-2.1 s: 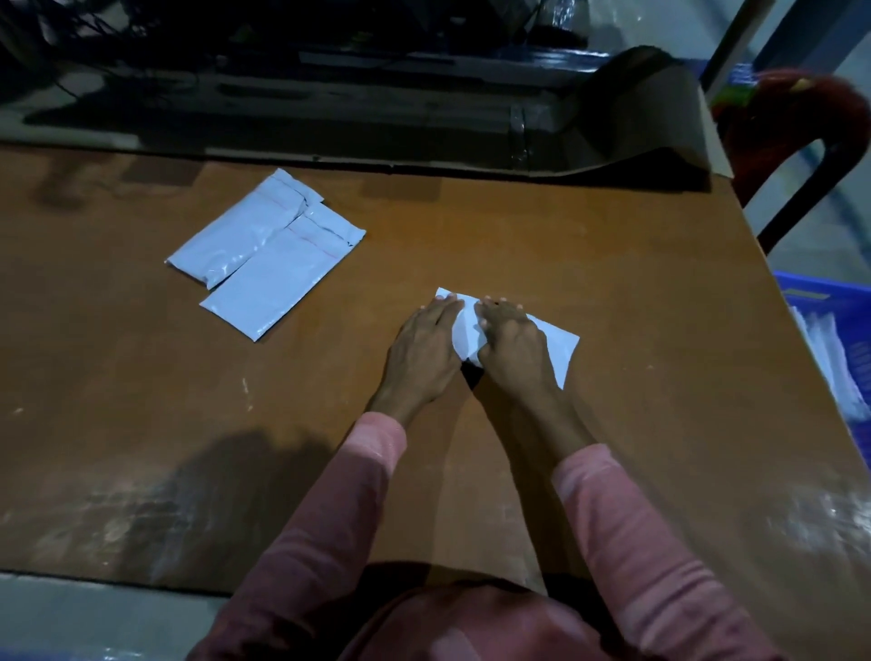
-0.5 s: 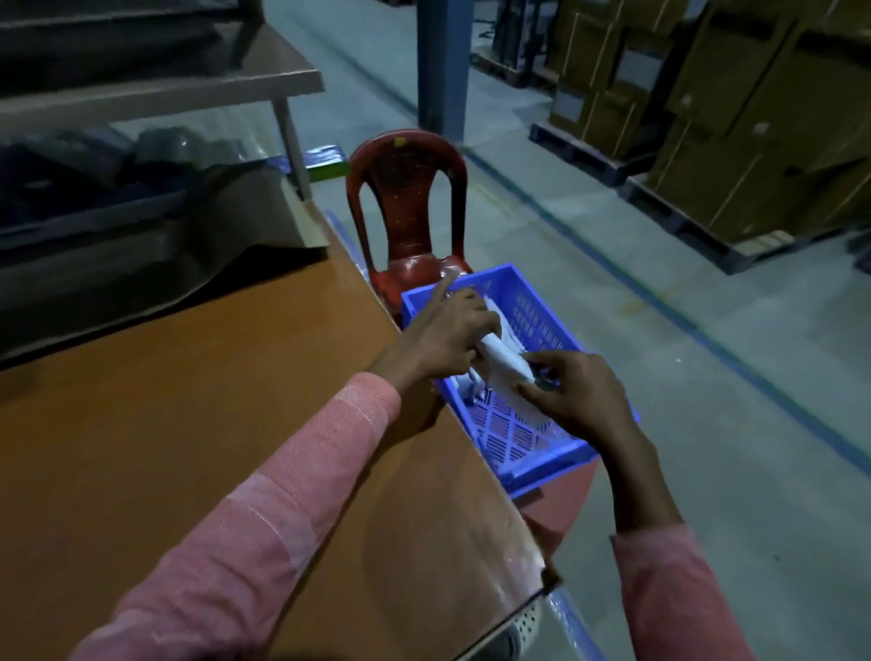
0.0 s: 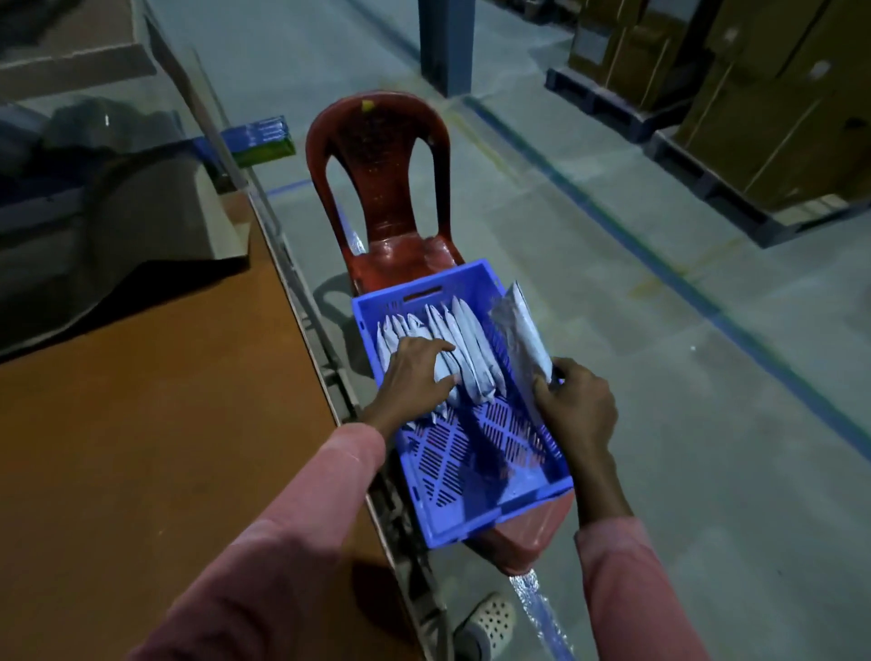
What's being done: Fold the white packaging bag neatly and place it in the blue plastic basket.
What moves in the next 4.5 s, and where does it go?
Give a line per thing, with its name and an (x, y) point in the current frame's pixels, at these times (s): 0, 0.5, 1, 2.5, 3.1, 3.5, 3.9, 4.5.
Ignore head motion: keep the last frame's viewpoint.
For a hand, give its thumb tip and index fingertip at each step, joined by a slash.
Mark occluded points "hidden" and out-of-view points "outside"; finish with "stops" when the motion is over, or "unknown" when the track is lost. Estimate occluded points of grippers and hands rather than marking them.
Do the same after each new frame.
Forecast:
white packaging bag: (524, 341) (485, 313) (477, 321) (485, 333) stops
left hand: (454, 380)/(449, 350) (465, 384)/(467, 371) (447, 381)/(452, 367) (405, 366)/(403, 349) (74, 551)/(78, 520) outside outside outside
right hand: (540, 376)/(549, 372) (504, 340)/(503, 338) (485, 343)/(490, 332) (442, 372)/(446, 351) (170, 504)/(179, 462) outside outside outside

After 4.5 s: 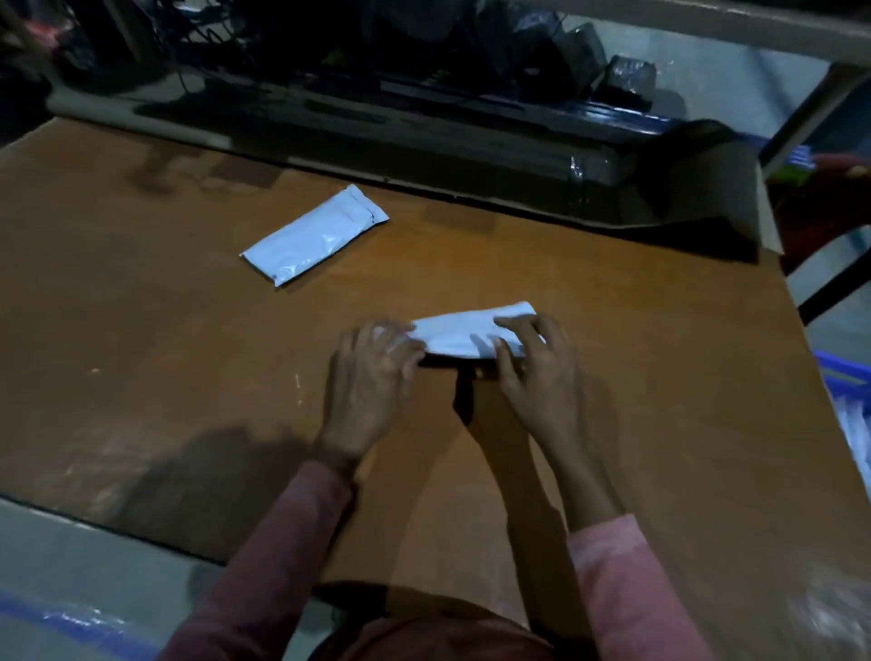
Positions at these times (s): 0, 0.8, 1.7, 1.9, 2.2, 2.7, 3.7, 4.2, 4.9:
white packaging bag: (470, 334) (527, 408) stops
left hand: (411, 353)/(416, 348) (522, 407)/(516, 366) (514, 409)/(516, 367) (513, 412)/(516, 370) (505, 417)/(510, 373) (506, 416)/(510, 373) (488, 451)/(492, 439) (464, 432)/(490, 395) (491, 410)/(489, 367)
right hand: (505, 342)/(503, 325) (541, 421)/(547, 376) (535, 420)/(547, 373) (536, 426)/(537, 380) (545, 418)/(553, 376) (543, 415)/(554, 375) (540, 462)/(529, 444) (526, 423)/(518, 404) (520, 403)/(523, 374)

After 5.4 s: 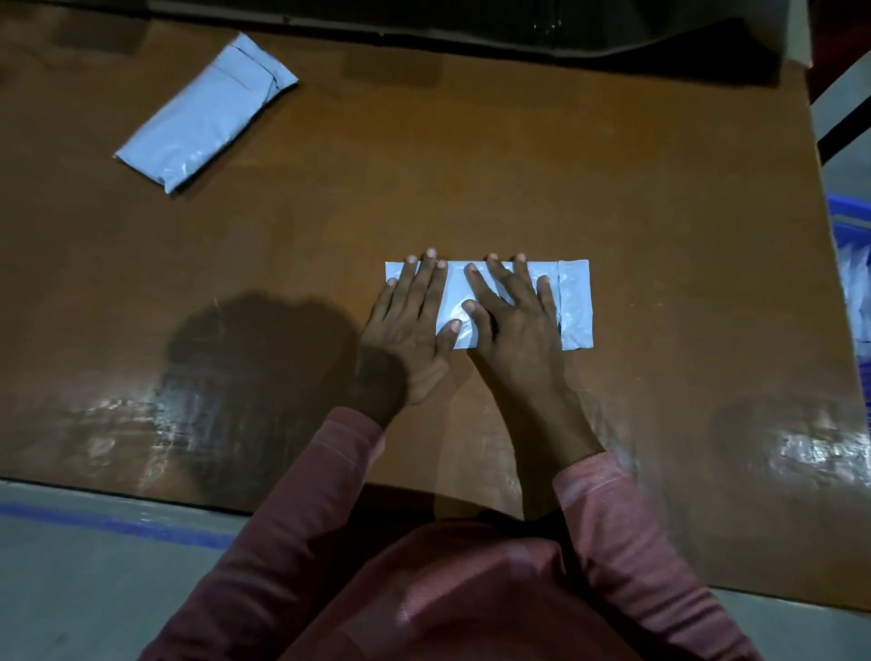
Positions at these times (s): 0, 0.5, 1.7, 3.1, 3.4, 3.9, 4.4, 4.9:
left hand: (451, 318)/(434, 265) (486, 304)/(480, 257) (456, 302)/(452, 256) (491, 369)/(492, 344) (496, 362)/(496, 334) (468, 303)/(476, 269) (448, 325)/(450, 287) (445, 331)/(445, 286)
right hand: (477, 303)/(477, 268) (525, 294)/(542, 255) (507, 311)/(516, 264) (540, 297)/(541, 291) (534, 311)/(524, 271) (535, 312)/(522, 274) (539, 332)/(516, 284) (534, 345)/(517, 304)

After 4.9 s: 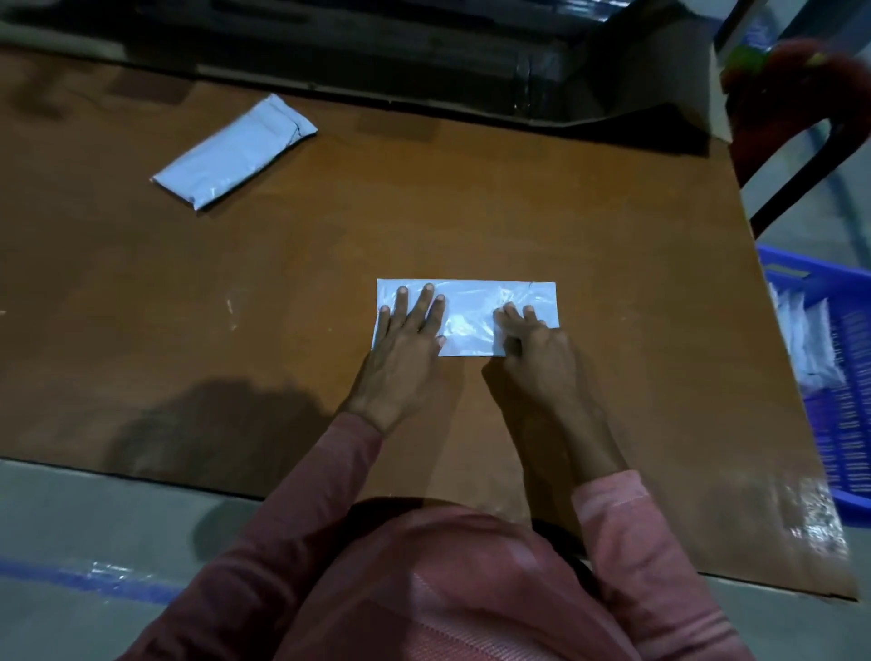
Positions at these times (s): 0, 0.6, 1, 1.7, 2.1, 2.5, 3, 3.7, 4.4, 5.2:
white packaging bag: (822, 343) (822, 343) (822, 343) (822, 343) (822, 343) (822, 343) (814, 332) (801, 327) (812, 333) (812, 333)
white packaging bag: (467, 318) (478, 335) (652, 289) outside outside outside (856, 334) (816, 334) (828, 341) (830, 341)
left hand: (436, 332)/(437, 294) (463, 333)/(463, 307) (680, 276)/(694, 273) outside outside (836, 373)/(848, 356) (812, 357)/(808, 353) (809, 354)/(800, 347) (798, 385)/(806, 378) unknown
right hand: (514, 344)/(499, 311) (549, 331)/(548, 294) (725, 333)/(724, 320) outside outside outside outside (852, 352)/(848, 357) (859, 372)/(850, 373) (863, 368)/(867, 359)

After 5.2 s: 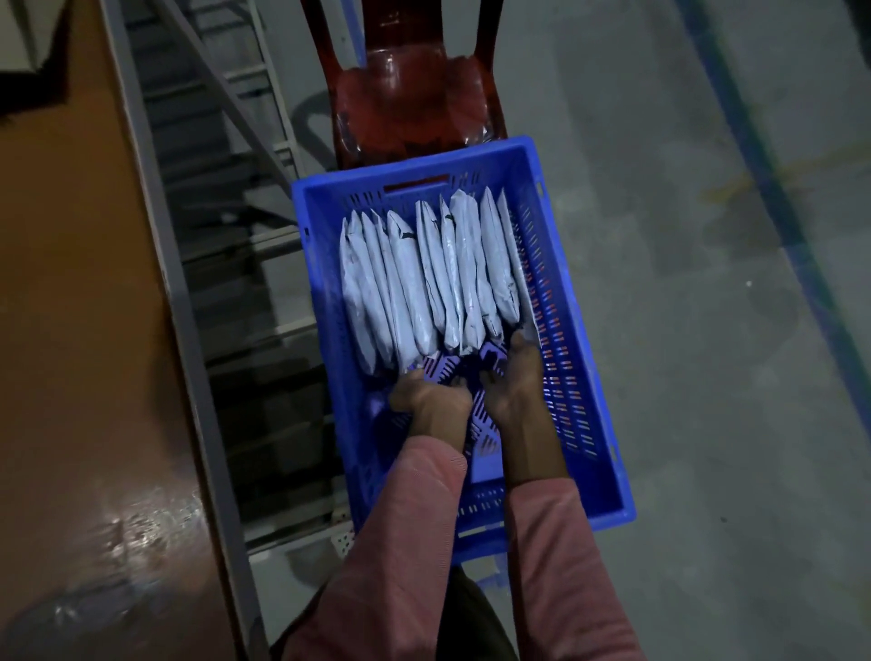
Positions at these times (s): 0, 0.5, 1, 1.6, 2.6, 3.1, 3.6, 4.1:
right hand: (510, 332)/(497, 330) (498, 311)/(467, 314) (481, 323)/(512, 299) (482, 330)/(508, 305) (498, 309)/(465, 310) (505, 304)/(510, 311) (422, 414)/(433, 391) outside

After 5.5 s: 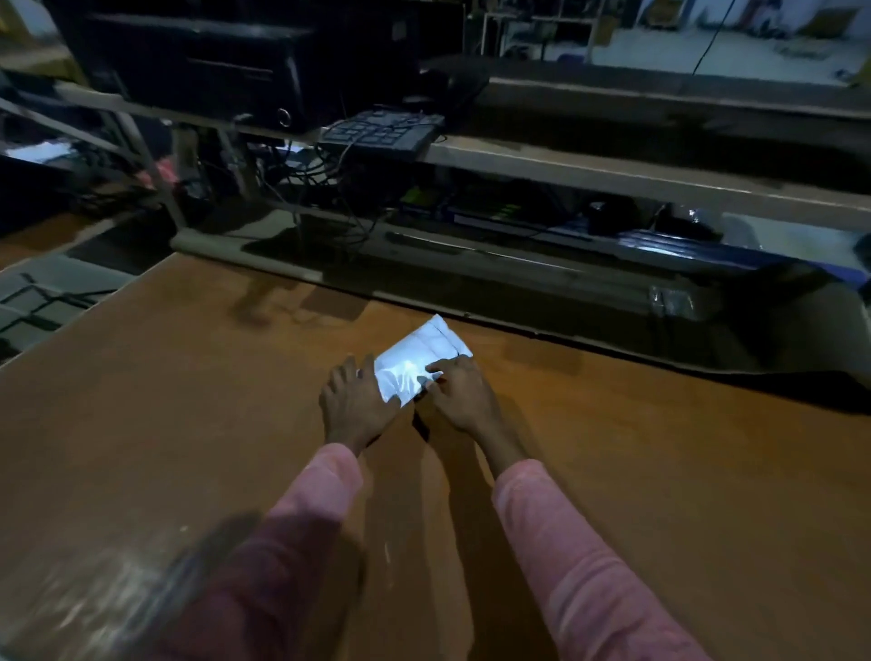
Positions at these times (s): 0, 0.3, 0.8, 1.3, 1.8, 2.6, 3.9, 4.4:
white packaging bag: (415, 361) (418, 361) (573, 488) outside outside outside outside outside
left hand: (395, 401)/(370, 364) (393, 404)/(394, 363) (513, 484)/(522, 439) outside/(748, 660) outside outside outside outside
right hand: (428, 380)/(429, 369) (449, 381)/(456, 364) (622, 471)/(633, 457) outside outside outside outside outside

